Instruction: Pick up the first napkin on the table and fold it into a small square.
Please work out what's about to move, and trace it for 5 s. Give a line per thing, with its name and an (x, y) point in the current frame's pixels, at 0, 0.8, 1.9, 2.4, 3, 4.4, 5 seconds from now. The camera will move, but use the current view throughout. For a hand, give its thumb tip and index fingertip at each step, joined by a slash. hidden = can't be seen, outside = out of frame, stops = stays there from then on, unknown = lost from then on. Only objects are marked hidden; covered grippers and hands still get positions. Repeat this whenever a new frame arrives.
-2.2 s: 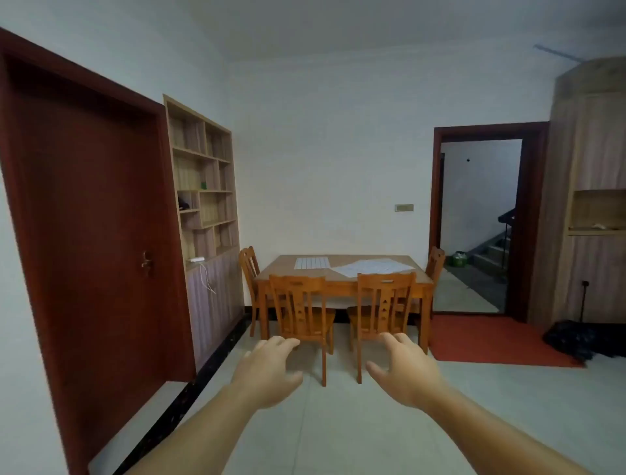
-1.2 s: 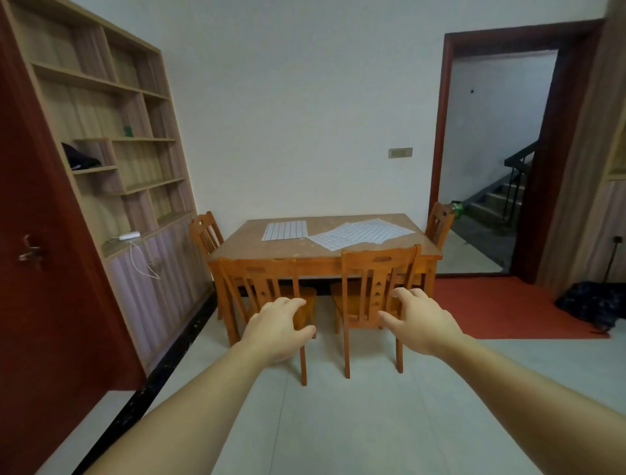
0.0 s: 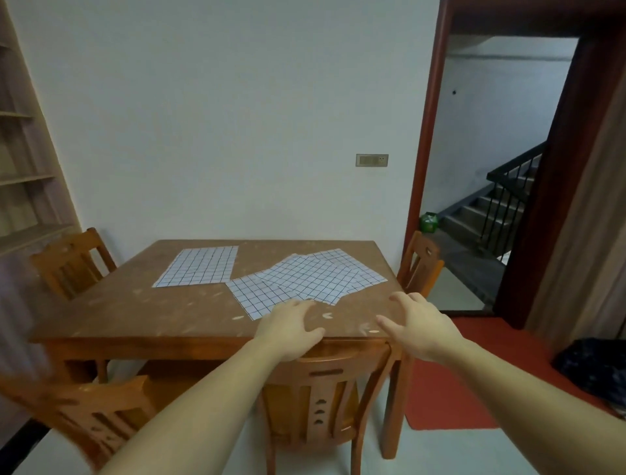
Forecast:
white grid-pattern napkin: (309, 277) (309, 277) (309, 277) (314, 279) (325, 278) (353, 252) (344, 251)
left hand: (325, 325)/(315, 296) (374, 260)/(360, 250) (330, 278)/(313, 276) (324, 286)/(305, 284) (331, 284)/(332, 287) (342, 233)/(343, 233) (340, 253)/(339, 255)
right hand: (375, 311)/(389, 289) (415, 238)/(416, 237) (340, 270)/(334, 265) (332, 282)/(326, 272) (342, 278)/(344, 279) (357, 233)/(342, 217) (357, 211)/(363, 215)

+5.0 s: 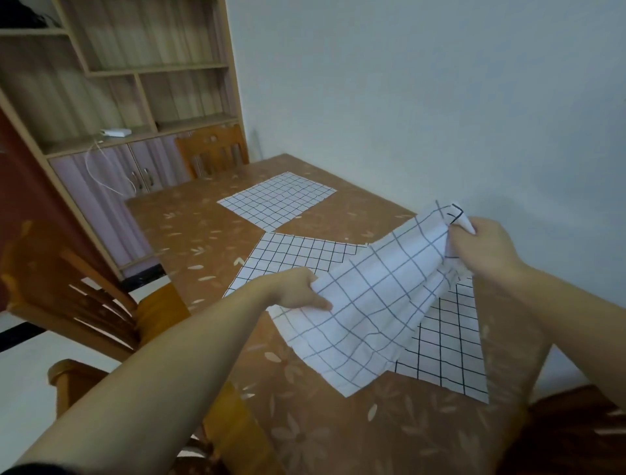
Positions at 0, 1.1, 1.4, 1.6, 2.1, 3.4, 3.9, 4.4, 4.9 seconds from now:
white grid-pattern napkin: (372, 299) (401, 274) (403, 268) (414, 276) (433, 285) (340, 271) (266, 287) (253, 291) (243, 284)
left hand: (331, 304)/(319, 308) (336, 245)/(328, 240) (332, 248)/(325, 252) (347, 239)/(351, 234) (402, 239)/(405, 217) (317, 188)/(315, 224) (223, 198)/(240, 217) (212, 230)/(212, 216) (188, 221)/(203, 227)
right hand: (459, 228)/(463, 247) (442, 234)/(449, 246) (448, 234)/(445, 237) (478, 223)/(464, 228) (466, 217)/(437, 217) (400, 242)/(401, 195) (313, 264)/(322, 250) (275, 236)/(282, 243) (274, 241)/(282, 243)

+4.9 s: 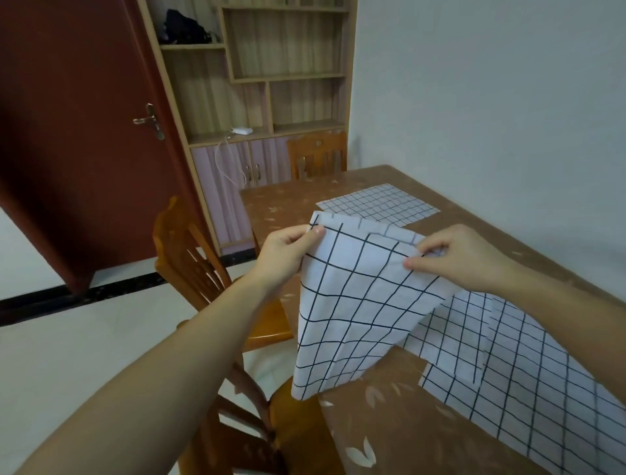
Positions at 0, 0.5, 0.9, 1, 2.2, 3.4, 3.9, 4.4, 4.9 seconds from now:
white grid-pattern napkin: (360, 299) (387, 302) (424, 318) (441, 318) (470, 317) (458, 286) (464, 289) (437, 302) (432, 319)
left hand: (321, 227)/(332, 234) (339, 266)/(334, 273) (354, 271)/(361, 275) (381, 290)/(374, 288) (404, 281)/(407, 288) (387, 325)/(358, 341) (406, 318)/(391, 296) (395, 259)/(395, 264) (370, 277)/(370, 278)
right hand: (401, 262)/(408, 266) (440, 253)/(432, 236) (454, 247)/(451, 244) (466, 248)/(463, 244) (506, 240)/(507, 246) (474, 205)/(469, 204) (484, 212)/(479, 213) (488, 257)/(482, 249) (482, 239)/(481, 239)

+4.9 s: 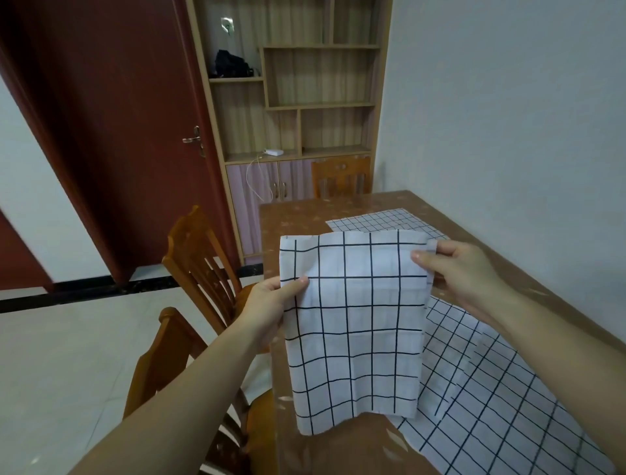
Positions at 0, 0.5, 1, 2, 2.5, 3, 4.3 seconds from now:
white grid-pattern napkin: (355, 325) (356, 318) (363, 316) (380, 355) (373, 329) (380, 326) (334, 346)
left hand: (305, 279)/(310, 281) (307, 269)/(313, 273) (305, 265)/(314, 270) (326, 300)/(326, 302) (316, 298)/(306, 278) (323, 299)/(322, 296) (328, 301)/(330, 292)
right hand: (411, 253)/(408, 254) (417, 243)/(412, 244) (420, 233)/(411, 241) (418, 314)/(410, 306) (425, 297)/(424, 279) (428, 296)/(425, 281) (364, 301)/(357, 302)

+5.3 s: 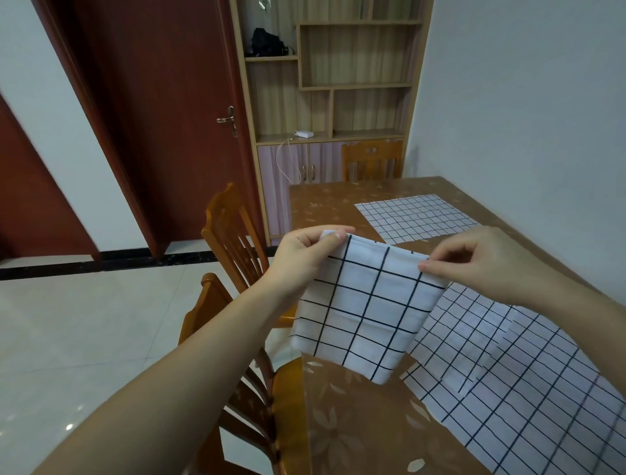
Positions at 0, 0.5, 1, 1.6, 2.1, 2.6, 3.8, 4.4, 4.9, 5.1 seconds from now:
white grid-pattern napkin: (364, 306) (379, 290) (373, 304) (407, 309) (375, 285) (393, 290) (418, 273) (428, 279) (442, 325) (438, 322)
left hand: (342, 230)/(354, 229) (339, 228)/(352, 227) (336, 224)/(349, 226) (411, 250)/(404, 253) (392, 195)/(394, 199) (389, 182)/(394, 189) (374, 269)/(387, 265) (384, 269)/(389, 274) (396, 298)/(404, 295) (392, 285)/(397, 285)
right hand: (418, 265)/(424, 276) (445, 247)/(440, 239) (433, 260)/(431, 254) (421, 239)/(420, 240) (428, 313)/(433, 322) (424, 273)/(427, 277) (467, 286)/(447, 277) (487, 260)/(472, 267) (425, 262)/(430, 289) (423, 253)/(438, 281)

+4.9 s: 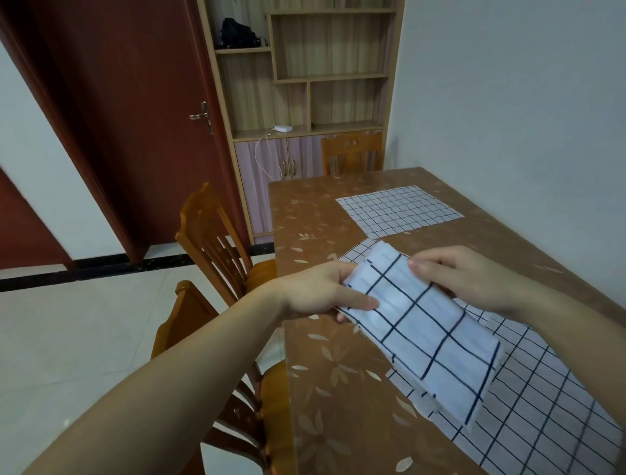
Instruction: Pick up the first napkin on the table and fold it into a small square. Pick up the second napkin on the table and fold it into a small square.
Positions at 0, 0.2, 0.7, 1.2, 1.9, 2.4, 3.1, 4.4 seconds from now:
white grid-pattern napkin: (421, 328) (417, 324) (403, 290) (387, 266) (387, 267) (398, 307) (354, 312) (321, 374)
left hand: (374, 302)/(382, 297) (369, 288)/(375, 287) (381, 243)/(389, 250) (375, 251)/(361, 274) (348, 269)/(358, 267) (372, 284)/(379, 298) (328, 324)/(329, 310) (322, 356)/(318, 342)
right hand: (401, 264)/(407, 291) (399, 254)/(415, 282) (436, 221)/(459, 259) (409, 310)/(428, 327) (418, 282)/(395, 272) (443, 282)/(418, 299) (375, 329)/(370, 323) (388, 376)/(391, 373)

